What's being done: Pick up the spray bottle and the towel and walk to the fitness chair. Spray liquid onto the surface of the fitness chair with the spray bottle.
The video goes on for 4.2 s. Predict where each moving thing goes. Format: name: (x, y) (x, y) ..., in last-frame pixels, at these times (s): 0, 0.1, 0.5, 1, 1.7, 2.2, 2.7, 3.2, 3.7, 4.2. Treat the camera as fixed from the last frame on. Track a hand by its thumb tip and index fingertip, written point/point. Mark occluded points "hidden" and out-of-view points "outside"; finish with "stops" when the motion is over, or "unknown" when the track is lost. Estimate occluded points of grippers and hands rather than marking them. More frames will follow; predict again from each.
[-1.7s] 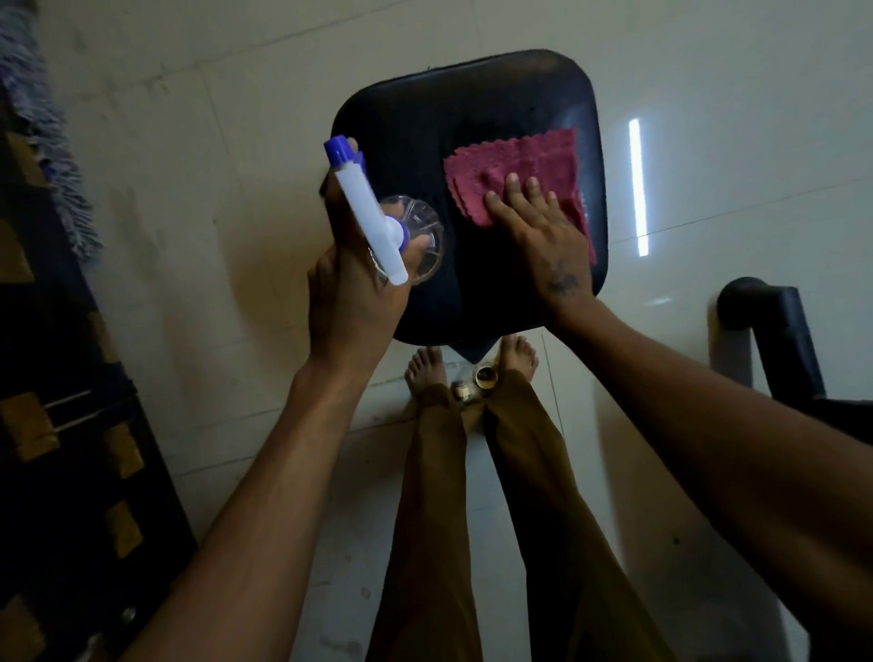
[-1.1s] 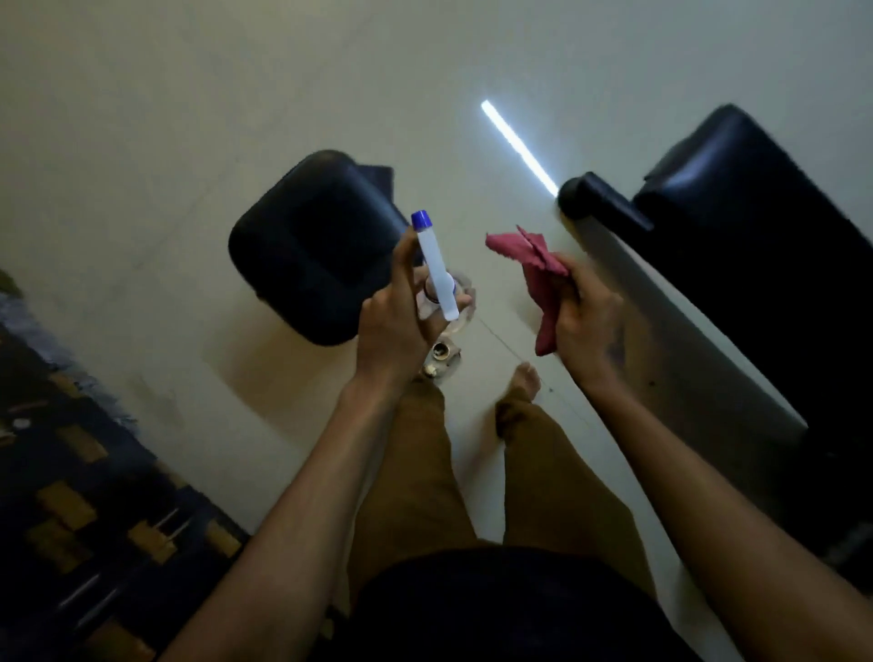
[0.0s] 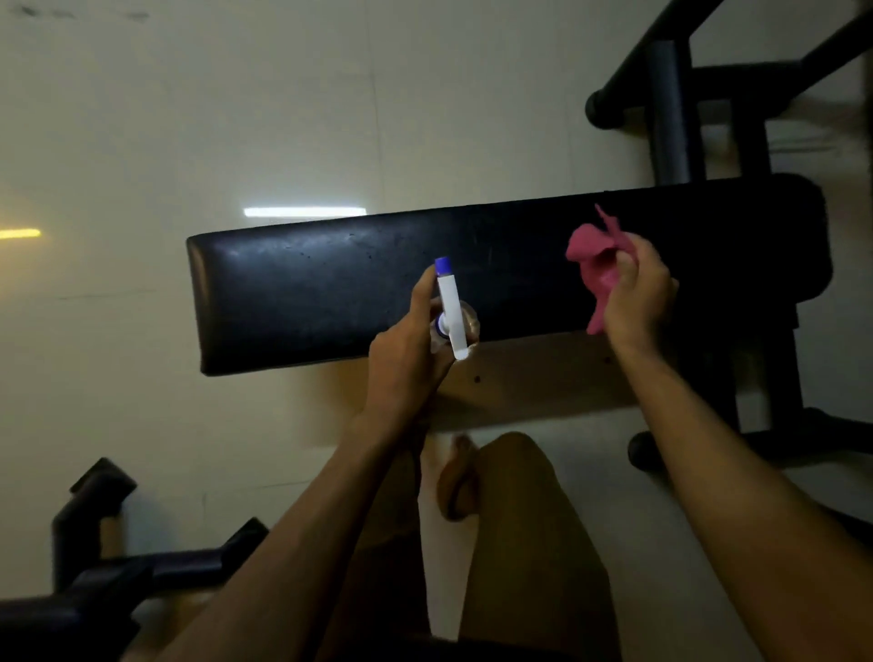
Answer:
clear spray bottle with white and blue trigger: (453, 321) (469, 293) (490, 271) (477, 269) (388, 298) (416, 364) (495, 331) (551, 379) (605, 367) (663, 320)
pink towel: (599, 262) (617, 230) (567, 241) (564, 252) stops
left hand: (460, 331)/(434, 268) (478, 302)/(450, 240) (508, 267)/(475, 218) (393, 295)/(371, 267) (243, 282)/(218, 268) (227, 298)/(204, 286) (333, 293)/(306, 269) (397, 292)/(369, 264) (476, 298)/(458, 263) (510, 272)/(491, 239)
right hand: (631, 252)/(626, 234) (644, 231)/(639, 214) (544, 268)/(555, 243) (457, 260)/(464, 211) (313, 264)/(319, 281) (329, 330)/(334, 346) (429, 259)/(425, 281) (482, 303)/(484, 327) (567, 278)/(554, 291) (679, 243)/(663, 245)

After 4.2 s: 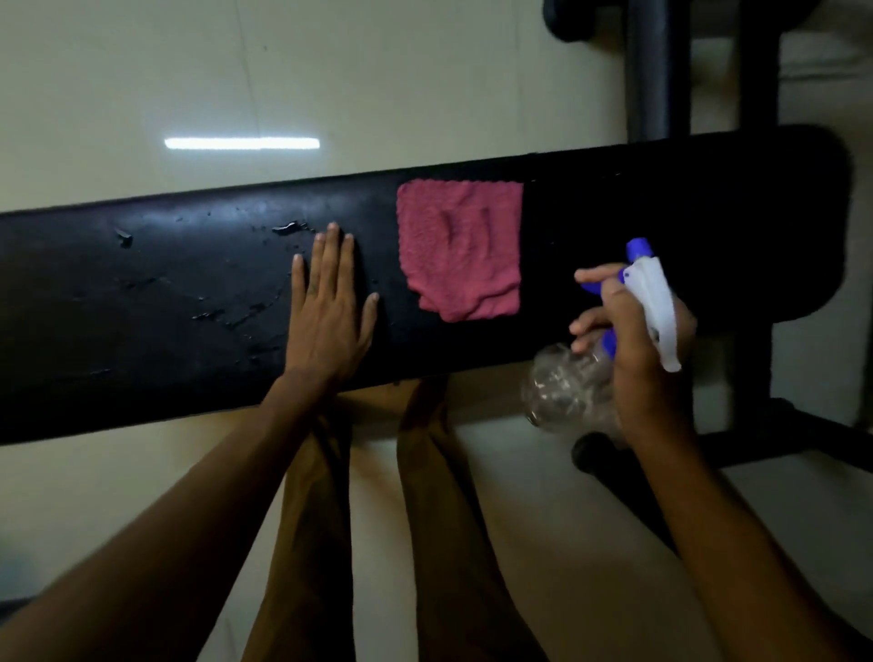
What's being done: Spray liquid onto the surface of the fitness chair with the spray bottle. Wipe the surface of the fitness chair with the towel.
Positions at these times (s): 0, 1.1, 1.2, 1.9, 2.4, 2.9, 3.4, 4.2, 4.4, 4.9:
clear spray bottle with white and blue trigger: (600, 358) (657, 242) stops
pink towel: (462, 247) (462, 247) (462, 247) (363, 252) (387, 242) (376, 233) (391, 276) (405, 331) (319, 339) (260, 340)
left hand: (373, 292)/(342, 238) (376, 285)/(344, 233) (374, 285)/(342, 233) (246, 307)/(216, 265) (227, 291)/(191, 247) (217, 295)/(188, 247) (216, 294)/(187, 246) (211, 293)/(186, 247) (209, 296)/(184, 246) (61, 329)/(21, 277)
right hand: (611, 280)/(588, 279) (546, 318)/(601, 298) (488, 317)/(544, 281) (354, 225)/(350, 204) (338, 245)/(375, 187) (342, 229)/(368, 185) (357, 286)/(391, 249) (377, 343)/(412, 314) (274, 352)/(309, 321) (215, 355)/(232, 309)

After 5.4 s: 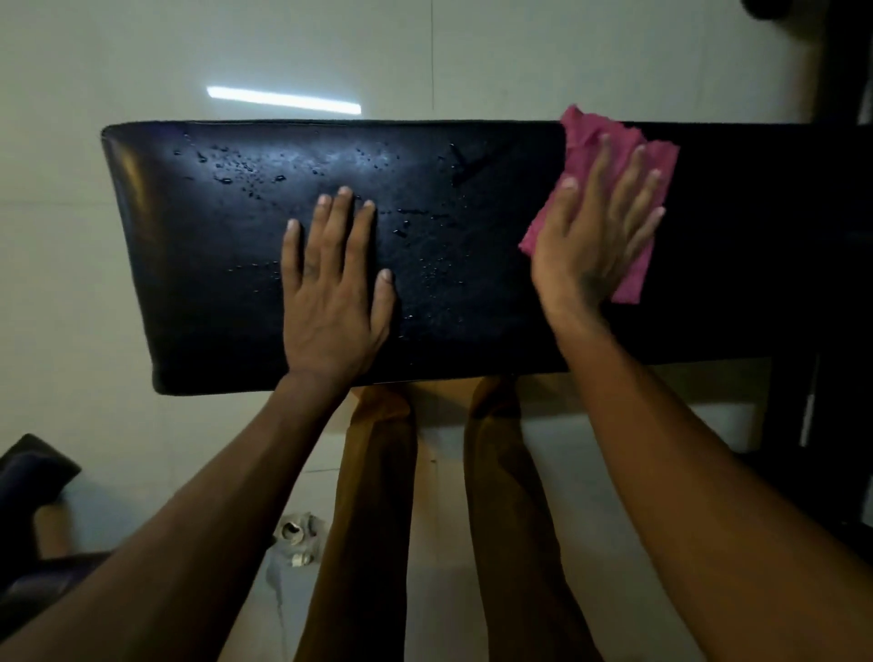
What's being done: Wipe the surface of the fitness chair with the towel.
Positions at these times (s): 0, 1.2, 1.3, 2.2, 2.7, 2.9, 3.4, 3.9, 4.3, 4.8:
pink towel: (603, 202) (338, 201) (294, 221) (177, 202) (259, 343) (214, 323) (437, 333) (480, 318) (450, 299) (561, 297)
left hand: (383, 266)/(355, 200) (387, 203)/(308, 152) (339, 221)/(265, 177) (149, 191)/(93, 147) (304, 346)/(258, 308) (224, 315)/(165, 287) (487, 337)/(459, 292) (521, 343)/(515, 294) (500, 292)/(468, 244) (422, 258)/(405, 204)
right hand: (572, 182)/(614, 146) (555, 191)/(578, 132) (552, 191)/(580, 130) (447, 209)/(447, 146) (449, 210)/(447, 146) (448, 210)/(446, 144) (543, 241)/(539, 181) (583, 254)/(584, 196) (592, 255)/(593, 197) (522, 348)/(552, 259)

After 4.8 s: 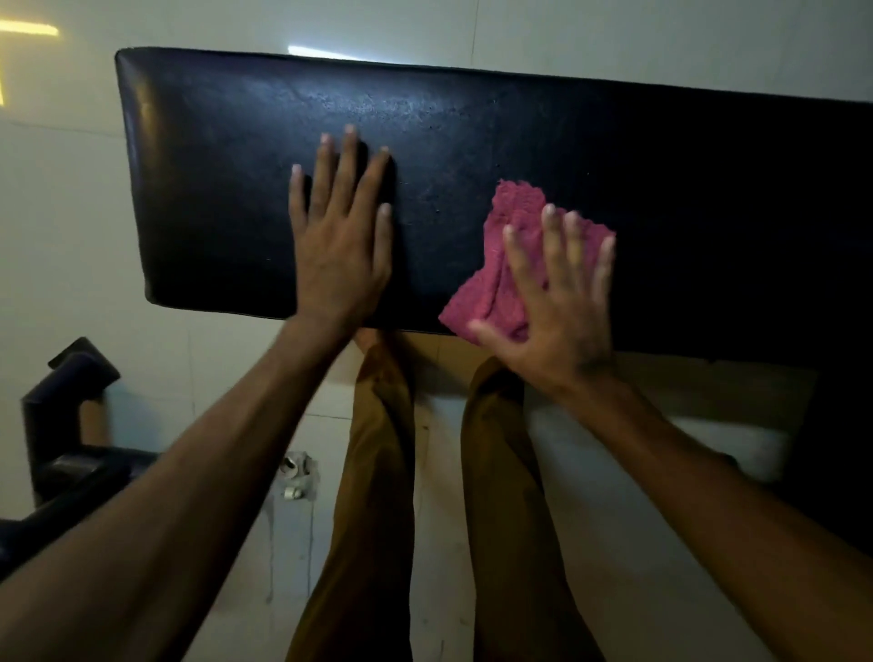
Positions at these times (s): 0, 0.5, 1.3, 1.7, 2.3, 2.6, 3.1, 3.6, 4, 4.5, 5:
pink towel: (525, 263) (631, 295) (653, 210) (509, 116) (757, 120) (811, 117) (663, 290) (759, 315) (782, 310) (800, 160) (815, 140)
left hand: (384, 204)/(375, 149) (392, 207)/(376, 141) (389, 209)/(373, 143) (388, 211)/(375, 144) (393, 209)/(378, 141) (538, 217)/(538, 152) stops
right hand: (477, 309)/(523, 223) (572, 314)/(635, 288) (586, 198)/(652, 182) (464, 152)/(488, 86) (740, 86)/(742, 95) (769, 116)/(822, 87) (604, 314)/(644, 269) (726, 306)/(786, 298) (738, 305)/(797, 297) (720, 159)/(781, 130) (743, 138)/(815, 112)

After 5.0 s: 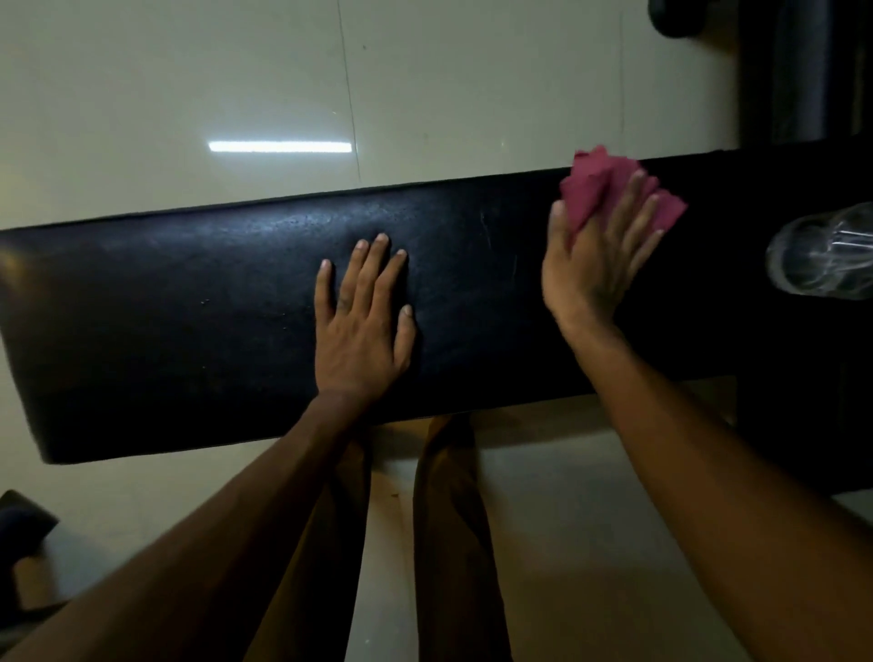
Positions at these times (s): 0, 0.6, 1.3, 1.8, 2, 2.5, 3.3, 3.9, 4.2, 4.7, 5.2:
pink towel: (617, 198) (518, 247) (379, 263) (241, 314) (245, 333) (64, 352) (162, 393) (519, 317) (524, 315) (576, 248) (596, 287)
left hand: (404, 306)/(389, 248) (344, 311)/(314, 257) (216, 364)/(173, 313) (168, 356)/(130, 305) (257, 362)/(226, 298) (119, 373)/(71, 334) (215, 386)/(165, 370) (565, 364)/(561, 312) (485, 332)/(473, 280) (426, 336)/(408, 281) (426, 336)/(408, 281)
right hand: (560, 206)/(612, 174) (474, 284)/(505, 228) (328, 311)/(365, 251) (198, 372)/(220, 295) (373, 288)/(393, 238) (394, 301)/(420, 247) (481, 315)/(503, 262) (624, 325)/(635, 279) (531, 347)/(545, 285) (525, 295)/(532, 228) (541, 314)/(573, 271)

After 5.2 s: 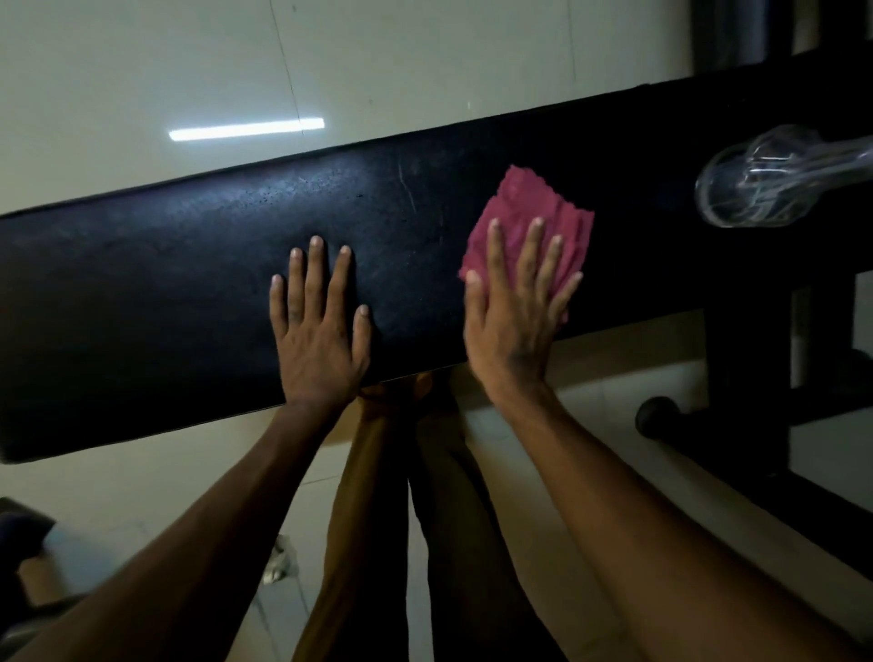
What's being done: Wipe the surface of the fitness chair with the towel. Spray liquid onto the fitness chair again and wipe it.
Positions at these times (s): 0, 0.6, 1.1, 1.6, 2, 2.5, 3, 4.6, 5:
clear spray bottle with white and blue trigger: (791, 173) (791, 173) (771, 170) (675, 346) (640, 382) (735, 367) (804, 386) (663, 367) hidden
pink towel: (527, 239) (469, 279) stops
left hand: (361, 304)/(335, 250) (413, 269)/(390, 216) (648, 200)/(632, 140) (635, 201)/(615, 139) (624, 199)/(614, 138) (727, 211)/(721, 149) (777, 225)/(777, 164) (601, 275)/(593, 209) (349, 339)/(316, 295)
right hand: (472, 272)/(501, 224) (638, 279)/(676, 249) outside (792, 253)/(784, 215) (738, 297)/(707, 294) (871, 295)/outside outside (722, 328)/(714, 297) unknown

